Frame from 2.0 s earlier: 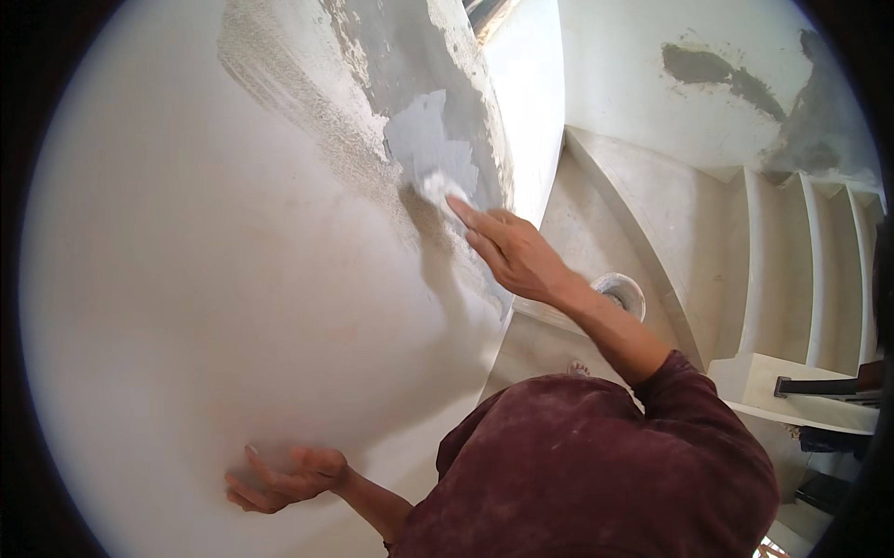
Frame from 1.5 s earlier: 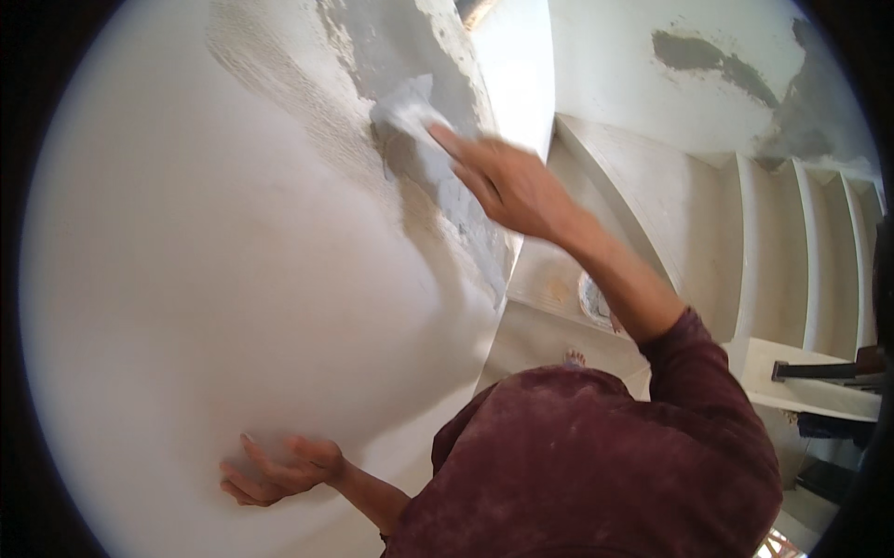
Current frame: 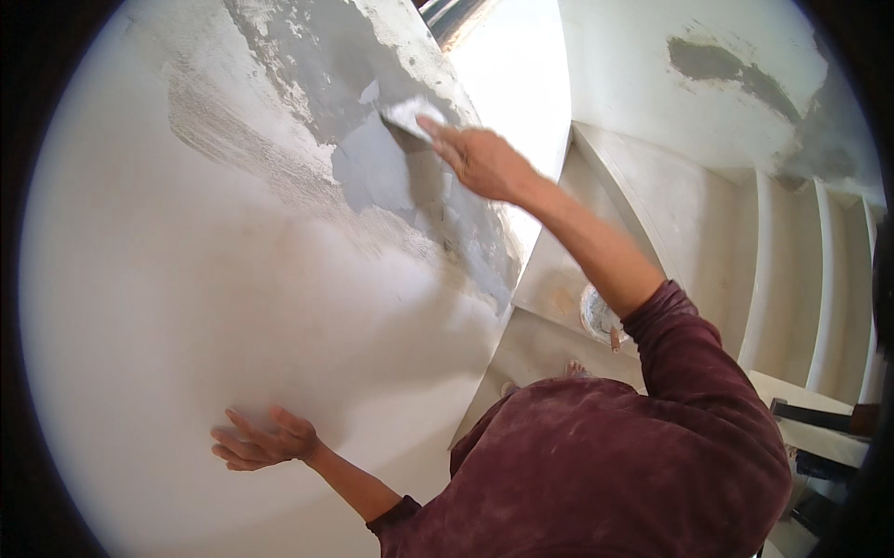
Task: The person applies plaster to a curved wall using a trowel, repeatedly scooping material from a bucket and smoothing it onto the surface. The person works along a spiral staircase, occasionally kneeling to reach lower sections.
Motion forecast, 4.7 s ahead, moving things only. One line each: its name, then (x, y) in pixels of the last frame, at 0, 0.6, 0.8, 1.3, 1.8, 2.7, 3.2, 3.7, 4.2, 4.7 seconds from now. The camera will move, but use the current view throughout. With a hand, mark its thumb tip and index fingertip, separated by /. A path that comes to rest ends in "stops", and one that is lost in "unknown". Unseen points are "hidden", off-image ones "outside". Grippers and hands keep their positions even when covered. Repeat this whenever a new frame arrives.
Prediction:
plaster-coated putty knife with dark handle: (418, 121) (401, 105) (446, 210) (420, 109) (476, 296) (458, 143) (455, 196) (465, 167) (455, 189) (461, 124)
right hand: (438, 148)/(425, 117) (421, 132)/(404, 103) (463, 237)/(448, 206) (434, 135)/(418, 107) (485, 311)/(472, 297) (477, 165)/(467, 145) (473, 210)/(459, 191) (486, 184)/(475, 163) (470, 209)/(458, 187) (475, 141)/(465, 122)

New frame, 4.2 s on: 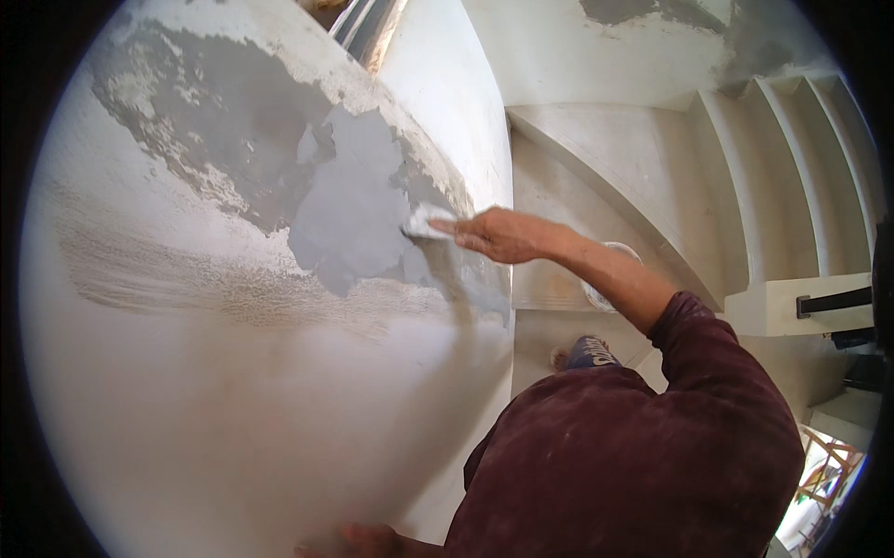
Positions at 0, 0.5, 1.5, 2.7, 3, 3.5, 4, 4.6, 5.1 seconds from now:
plaster-coated putty knife with dark handle: (432, 225) (414, 151) (389, 107) (394, 119) (452, 237) (357, 139) (430, 193) (366, 129) (419, 163)
left hand: (348, 528)/(294, 548) (350, 523)/(292, 544) (346, 524)/(292, 545) (332, 514)/(282, 544) (338, 512)/(286, 541) (344, 517)/(291, 543) (340, 512)/(288, 534) (345, 515)/(293, 536) (339, 510)/(289, 530)
right hand: (457, 241)/(433, 221) (437, 165)/(416, 148) (417, 124)/(394, 109) (431, 139)/(406, 120) (475, 245)/(452, 235) (391, 157)/(364, 139) (459, 217)/(439, 195) (401, 144)/(378, 122) (444, 181)/(421, 160)

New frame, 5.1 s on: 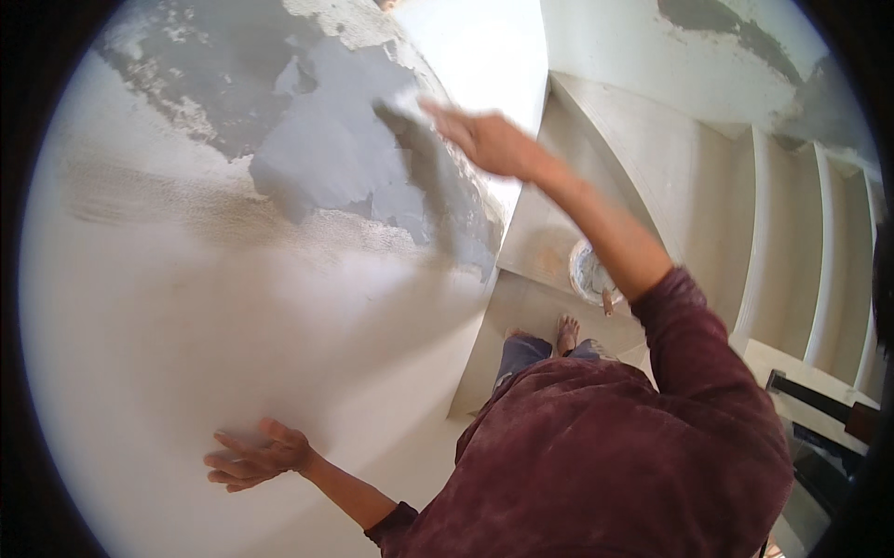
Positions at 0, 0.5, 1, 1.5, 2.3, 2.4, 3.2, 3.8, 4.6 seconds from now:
plaster-coated putty knife with dark handle: (416, 105) (446, 218) (391, 144) (367, 117) (443, 131) (438, 123) (428, 146) (433, 116) (429, 185)
left hand: (260, 424)/(214, 433) (259, 427)/(209, 441) (262, 428)/(211, 440) (256, 415)/(213, 428) (270, 426)/(236, 425) (271, 426)/(236, 425) (266, 434)/(238, 426) (276, 433)/(233, 432) (266, 425)/(210, 440)
right hand: (435, 129)/(421, 102) (456, 222)/(442, 205) (412, 171)/(396, 138) (389, 158)/(374, 125) (447, 137)/(444, 138) (441, 140)/(443, 135) (437, 164)/(437, 166) (450, 142)/(442, 122) (447, 211)/(435, 184)

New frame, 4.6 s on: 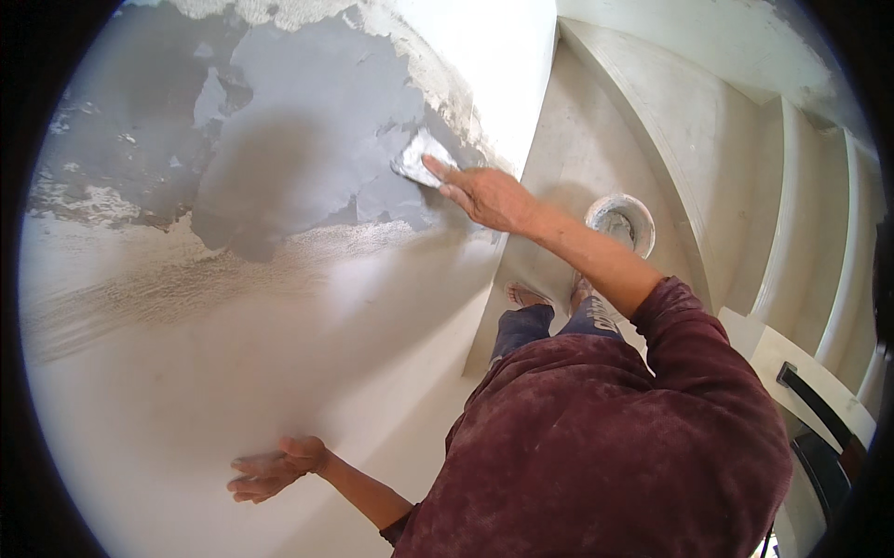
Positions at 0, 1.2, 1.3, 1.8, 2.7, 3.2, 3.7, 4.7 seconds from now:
plaster-coated putty knife with dark handle: (426, 162) (404, 123) (461, 187) (254, 65) (372, 148) (294, 148) (287, 148) (287, 177)
left hand: (279, 443)/(229, 465) (280, 443)/(233, 458) (279, 432)/(233, 446) (282, 437)/(240, 447) (282, 438)/(240, 444) (284, 437)/(244, 441) stops
right hand: (448, 192)/(433, 160) (430, 154)/(409, 120) (477, 195)/(458, 171) (286, 114)/(253, 57) (404, 157)/(378, 118) (332, 180)/(303, 120) (323, 179)/(314, 123) (322, 212)/(305, 153)

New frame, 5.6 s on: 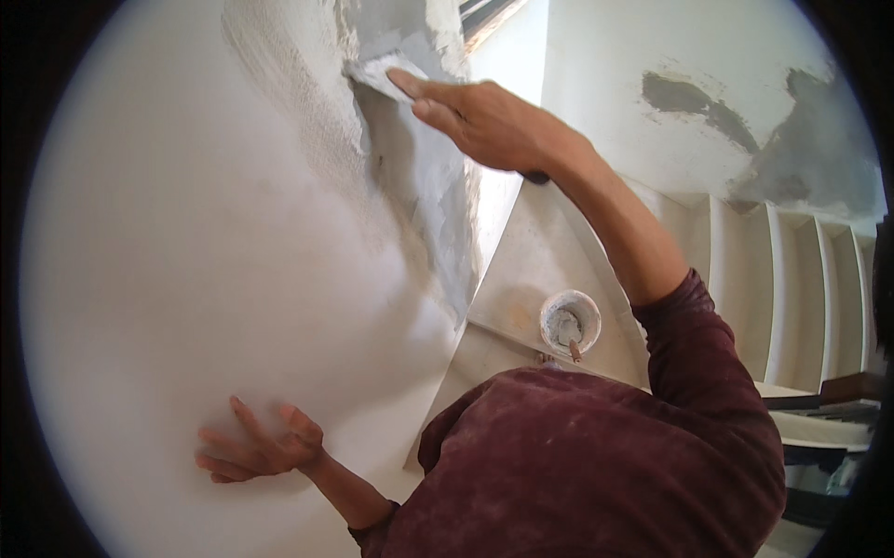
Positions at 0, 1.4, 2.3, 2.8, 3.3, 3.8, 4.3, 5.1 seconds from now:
plaster-coated putty knife with dark handle: (394, 80) (429, 40) (468, 172) (423, 89) (436, 21) (430, 118) (439, 94) (391, 19)
left hand: (280, 410)/(229, 395) (272, 397)/(214, 392) (277, 391)/(212, 389) unknown
right hand: (414, 111)/(398, 80) (444, 79)/(432, 50) (483, 177)/(465, 161) (442, 120)/(426, 93) (452, 52)/(435, 28) (448, 153)/(432, 121) (453, 111)/(439, 74) (423, 57)/(407, 29)

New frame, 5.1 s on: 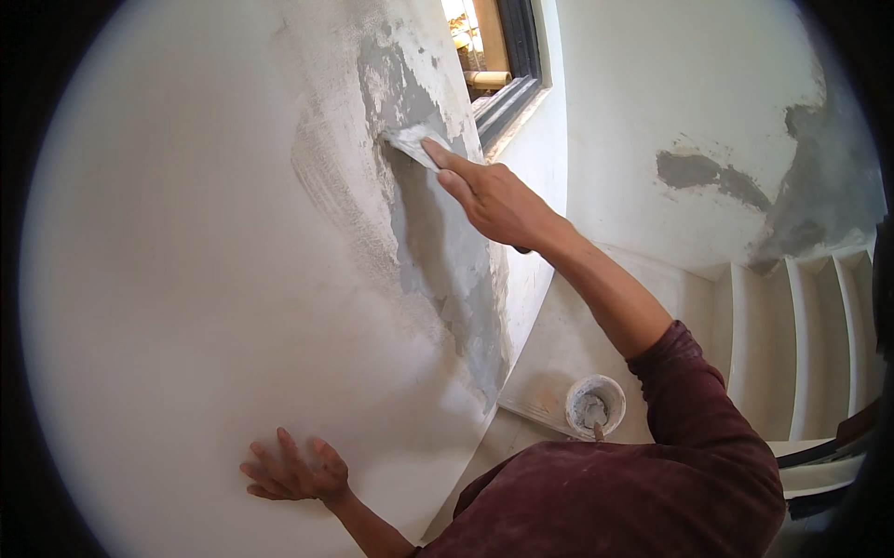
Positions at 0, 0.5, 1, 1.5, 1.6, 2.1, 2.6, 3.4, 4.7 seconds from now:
plaster-coated putty knife with dark handle: (420, 146) (420, 113) (451, 300) (440, 222) (432, 138) (448, 288) (442, 330) (405, 235) (411, 125)
left hand: (312, 443)/(275, 430) (315, 441)/(276, 428) (324, 448)/(278, 429) (319, 446)/(278, 427) (321, 447)/(280, 427) (323, 449)/(280, 427) (324, 449)/(280, 423) (318, 447)/(264, 435) (300, 433)/(245, 430)
right hand: (446, 184)/(434, 154) (446, 142)/(438, 118) (468, 294)/(454, 270) (461, 234)/(447, 207) (456, 181)/(446, 151) (464, 290)/(447, 263) (461, 346)/(449, 321) (423, 266)/(410, 231) (432, 157)/(415, 130)

